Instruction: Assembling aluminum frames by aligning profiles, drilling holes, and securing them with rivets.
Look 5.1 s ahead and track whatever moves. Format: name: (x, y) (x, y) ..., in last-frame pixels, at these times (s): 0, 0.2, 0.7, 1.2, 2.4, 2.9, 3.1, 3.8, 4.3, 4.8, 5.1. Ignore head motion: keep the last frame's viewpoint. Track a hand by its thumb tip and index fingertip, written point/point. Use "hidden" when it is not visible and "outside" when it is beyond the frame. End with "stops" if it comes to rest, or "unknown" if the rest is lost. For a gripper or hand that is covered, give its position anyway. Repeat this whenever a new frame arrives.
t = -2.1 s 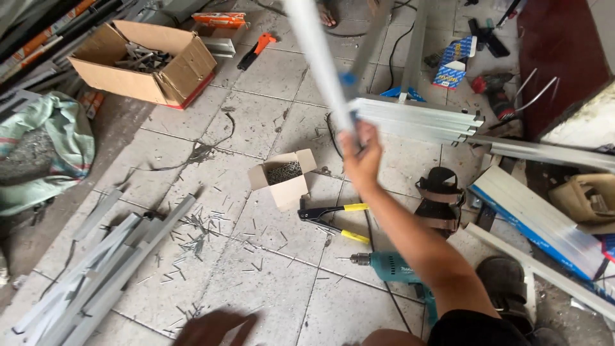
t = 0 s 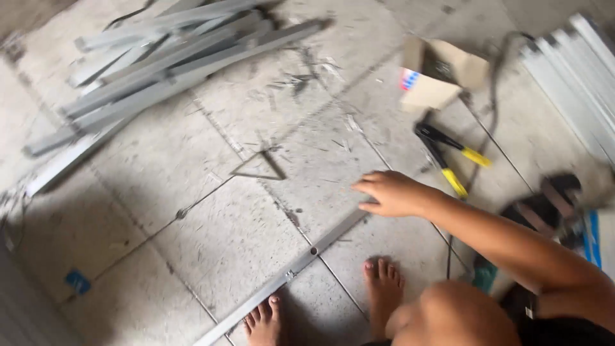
long aluminum frame with blue bracket: (240, 311) outside outside (233, 309) (230, 319) (228, 327) (231, 338) (324, 245) (312, 256) (289, 297) (288, 307)
short aluminum crossbar: (240, 55) (240, 55) (288, 77) (406, 125) (353, 197) (356, 200) (350, 205) (368, 205) (372, 208) (368, 214) (366, 216)
teal electric drill: (484, 277) (484, 277) (484, 277) (484, 277) (484, 277) (484, 277) (484, 277) (496, 256) (512, 255) (436, 253) (411, 255)
left hand: (279, 315)/(267, 300) (282, 322)/(275, 303) (224, 344)/(220, 333) (243, 320)/(244, 285) (336, 227)/(330, 218) (338, 231)/(332, 220) (344, 231)/(340, 205) (366, 216)/(377, 200) (370, 223)/(380, 194) (365, 236)/(375, 218) (368, 241)/(378, 220)
right hand: (363, 207)/(354, 188) (364, 185)/(357, 171) (285, 62)/(289, 63) (407, 91)/(419, 79) (360, 211)/(355, 192) (364, 214)/(362, 197) (363, 227)/(362, 208) (498, 278)/(505, 276) (512, 281)/(517, 269) (483, 307)/(463, 254) (467, 308)/(435, 255)

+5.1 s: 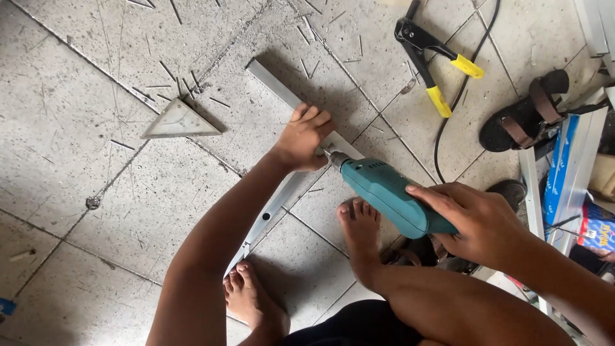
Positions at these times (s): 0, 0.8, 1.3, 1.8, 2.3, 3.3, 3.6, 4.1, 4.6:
long aluminum frame with blue bracket: (242, 250) (248, 244) (281, 209) (291, 192) (294, 193) (296, 195) (294, 194) (295, 186) (256, 195)
teal electric drill: (389, 196) (391, 195) (375, 210) (359, 207) (356, 210) (352, 207) (349, 205) (350, 192) (463, 170)
left hand: (322, 155)/(332, 127) (326, 156)/(338, 127) (326, 159)/(338, 129) (326, 157)/(337, 128) (327, 157)/(339, 129) (329, 161)/(339, 126) (327, 160)/(337, 126) (327, 151)/(335, 125) (312, 138)/(325, 110)
right hand: (440, 232)/(412, 185) (438, 235)/(414, 184) (418, 232)/(374, 212) (399, 225)/(353, 207) (396, 221)/(347, 210) (394, 220)/(345, 211) (387, 219)/(341, 210) (390, 205)/(338, 190) (483, 210)/(500, 164)

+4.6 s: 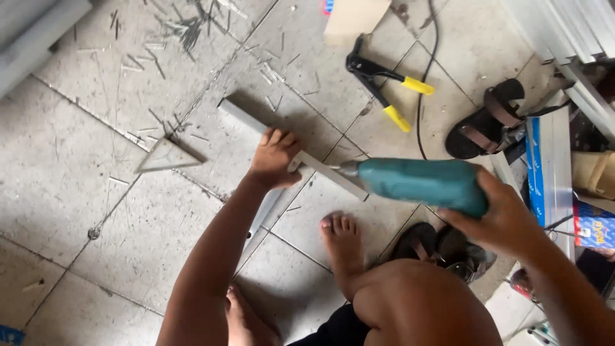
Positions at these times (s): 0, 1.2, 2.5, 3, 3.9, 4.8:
long aluminum frame with blue bracket: (252, 231) (219, 244) (219, 244) (219, 244) (219, 244) outside
short aluminum crossbar: (294, 151) (294, 151) (294, 151) (294, 151) (294, 151) (279, 146)
black hand riveter with yellow grips: (382, 85) (386, 95) (327, 223) (344, 227) (334, 212) (326, 192)
left hand: (293, 172)/(300, 147) (323, 200)/(307, 178) (339, 215)/(331, 207) (347, 229)/(343, 229) (363, 206)/(355, 189) (283, 181)/(283, 138)
right hand: (443, 218)/(453, 174) (379, 107)/(376, 100) outside (326, 222)/(330, 217) (336, 226)/(340, 223) (343, 207)/(345, 219)

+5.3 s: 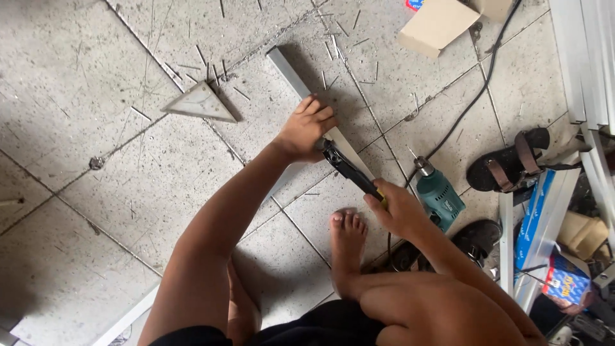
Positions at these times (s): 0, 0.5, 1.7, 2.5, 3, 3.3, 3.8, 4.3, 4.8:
long aluminum frame with blue bracket: (149, 301) (189, 286) (189, 286) (189, 286) (189, 286) (189, 286) (123, 342) (120, 340) outside
short aluminum crossbar: (325, 125) (330, 135) (330, 135) (330, 135) (330, 135) (330, 135) (316, 115) (315, 109) (364, 110)
black hand riveter with yellow grips: (354, 173) (351, 172) (360, 175) (464, 172) (434, 90) (415, 93) stops
left hand: (328, 145)/(331, 128) (357, 172)/(343, 170) (332, 140)/(363, 151) (454, 151)/(435, 127) (160, 341)/(156, 335) (205, 322)/(156, 313) (93, 324)/(143, 302) (128, 304)/(154, 289) (164, 322)/(146, 312)
right hand: (370, 195)/(374, 186) (365, 191)/(380, 193) (377, 208)/(385, 199) (465, 206)/(478, 210) (427, 119)/(439, 113) (338, 158)/(342, 130) (324, 138)/(326, 112) (322, 134)/(324, 104) (344, 121)/(334, 107)

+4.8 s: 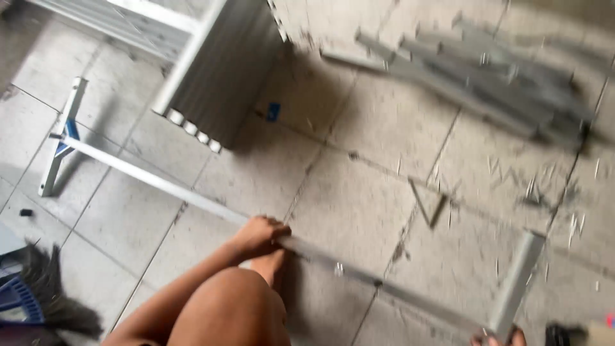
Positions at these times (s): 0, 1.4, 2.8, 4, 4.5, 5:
long aluminum frame with blue bracket: (255, 227) outside outside outside (159, 18) (155, 22)
short aluminum crossbar: (502, 325) (269, 46) outside (293, 32) (297, 56) (300, 57)
left hand: (279, 246)/(288, 231) outside outside (134, 26)/(120, 19) (147, 31)/outside (138, 31)/outside
right hand: (482, 312)/(484, 298) (222, 9)/(225, 23) outside (241, 27)/(263, 17) (250, 41)/(274, 13) (249, 43)/(273, 13)

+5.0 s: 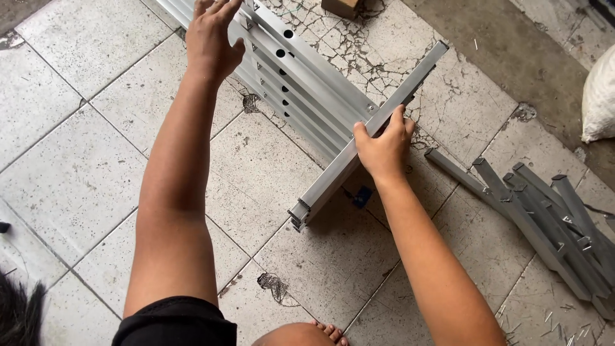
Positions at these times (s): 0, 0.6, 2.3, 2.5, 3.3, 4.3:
long aluminum frame with blue bracket: (240, 14) (276, 32) hidden hidden hidden hidden
short aluminum crossbar: (375, 126) (441, 107) stops
long aluminum frame with blue bracket: hidden hidden outside hidden outside (350, 327)
left hand: (232, 39)/outside (305, 327)/(312, 313) unknown
right hand: (361, 125)/(401, 107) outside outside outside outside outside/(360, 339)

